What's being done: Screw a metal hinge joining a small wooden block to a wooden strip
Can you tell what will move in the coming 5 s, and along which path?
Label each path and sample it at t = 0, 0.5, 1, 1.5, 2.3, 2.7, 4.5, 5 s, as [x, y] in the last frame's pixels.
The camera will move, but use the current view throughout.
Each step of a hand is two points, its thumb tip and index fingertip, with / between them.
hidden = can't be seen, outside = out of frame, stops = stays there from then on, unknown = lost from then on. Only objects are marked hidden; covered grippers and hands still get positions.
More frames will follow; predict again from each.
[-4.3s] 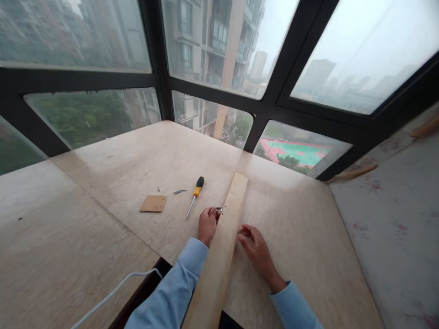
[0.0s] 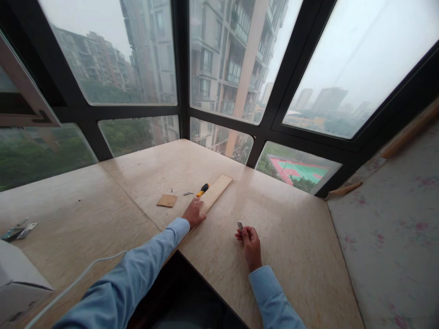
long wooden strip: [195, 210] [189, 209] [185, 205] [180, 211] stops
small metal hinge: [240, 226] [238, 227] [218, 209] [178, 192] stops
left hand: [204, 216]/[205, 204] [198, 211]/[197, 199] [193, 210]/[194, 199] [210, 222]/[214, 218] [205, 220]/[208, 215] stops
right hand: [244, 228]/[242, 230] [241, 228]/[240, 231] [220, 207]/[221, 213] [181, 192]/[179, 193] unknown

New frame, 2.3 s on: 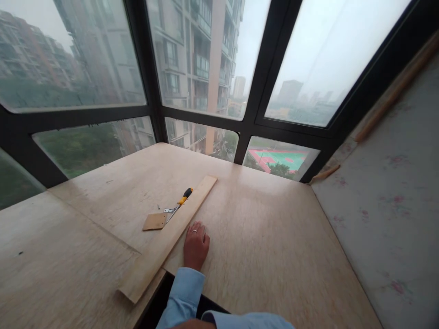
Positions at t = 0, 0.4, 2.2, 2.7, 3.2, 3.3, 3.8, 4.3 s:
long wooden strip: [172, 233] [172, 233] [172, 233] [172, 233] [172, 233] [172, 233] [172, 233] [179, 225]
left hand: [205, 234]/[206, 227] [204, 232]/[204, 226] [206, 235]/[204, 227] [207, 235]/[206, 228] [206, 237]/[208, 229] [207, 237]/[208, 229] [206, 236]/[207, 230] [181, 222]/[173, 216]

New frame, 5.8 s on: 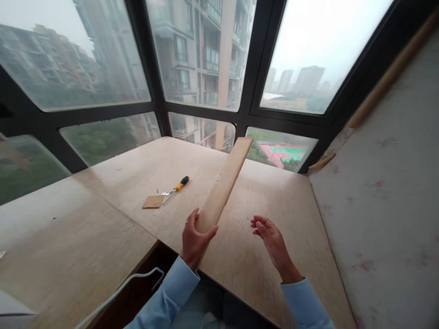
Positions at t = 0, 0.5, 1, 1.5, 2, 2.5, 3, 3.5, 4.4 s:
long wooden strip: [215, 203] [284, 234] [303, 256] [301, 260] [299, 260] [299, 260] [295, 235] stops
left hand: [215, 225]/[198, 209] [290, 274]/[263, 239] [312, 322]/[288, 268] outside/[295, 276] [315, 328]/[295, 276] [308, 323]/[304, 278] [273, 277]/[271, 260] [186, 216]/[187, 215] [155, 205]/[141, 198]
right hand: [258, 222]/[254, 218] [290, 220]/[287, 222] [307, 236]/[305, 239] [304, 236]/[300, 237] [299, 240]/[297, 236] [297, 237]/[299, 241] [302, 242]/[300, 241] [241, 236]/[242, 234] [209, 223]/[212, 232]

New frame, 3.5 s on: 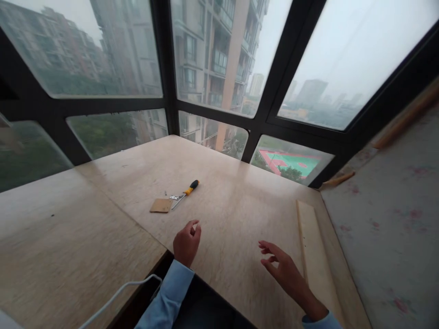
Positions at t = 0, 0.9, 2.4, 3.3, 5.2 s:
small flat wooden block: [161, 206] [159, 205] [296, 234] [190, 206] hidden
left hand: [198, 225]/[198, 224] [164, 209]/[150, 200] [300, 244]/[280, 227] [198, 211]/[181, 204] [179, 196]/[176, 196]
right hand: [262, 255]/[260, 252] [224, 236]/[225, 245] [302, 248]/[305, 231] [305, 252]/[302, 245] unknown

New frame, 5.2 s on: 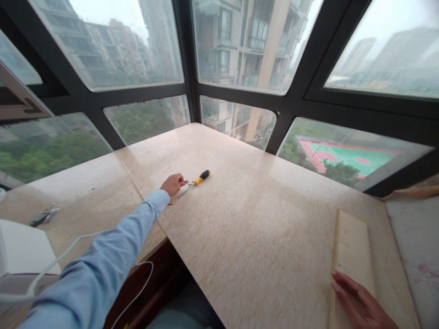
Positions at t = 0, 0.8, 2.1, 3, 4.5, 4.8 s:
small metal hinge: [185, 183] [273, 225] [331, 273] [331, 275] [331, 267] [328, 261]
left hand: [187, 184]/[184, 184] [276, 230]/[274, 224] [347, 292]/[344, 274] [346, 294]/[343, 275] [349, 275]/[340, 272] [348, 267]/[337, 261]

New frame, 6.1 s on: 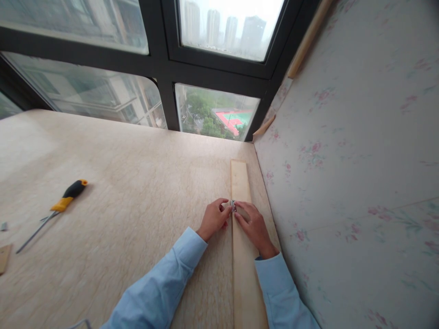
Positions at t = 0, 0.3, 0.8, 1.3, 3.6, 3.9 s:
yellow and black screwdriver: [61, 205] [61, 205] [61, 205] [61, 205] [64, 207] [81, 199]
left hand: [232, 206]/[231, 202] [232, 207]/[230, 202] [229, 209]/[229, 204] [221, 218]/[222, 211] unknown
right hand: [237, 212]/[234, 203] [239, 211]/[242, 197] [230, 219]/[249, 199] [231, 227]/[248, 205] [60, 203]/[61, 210] [72, 192]/[79, 203]

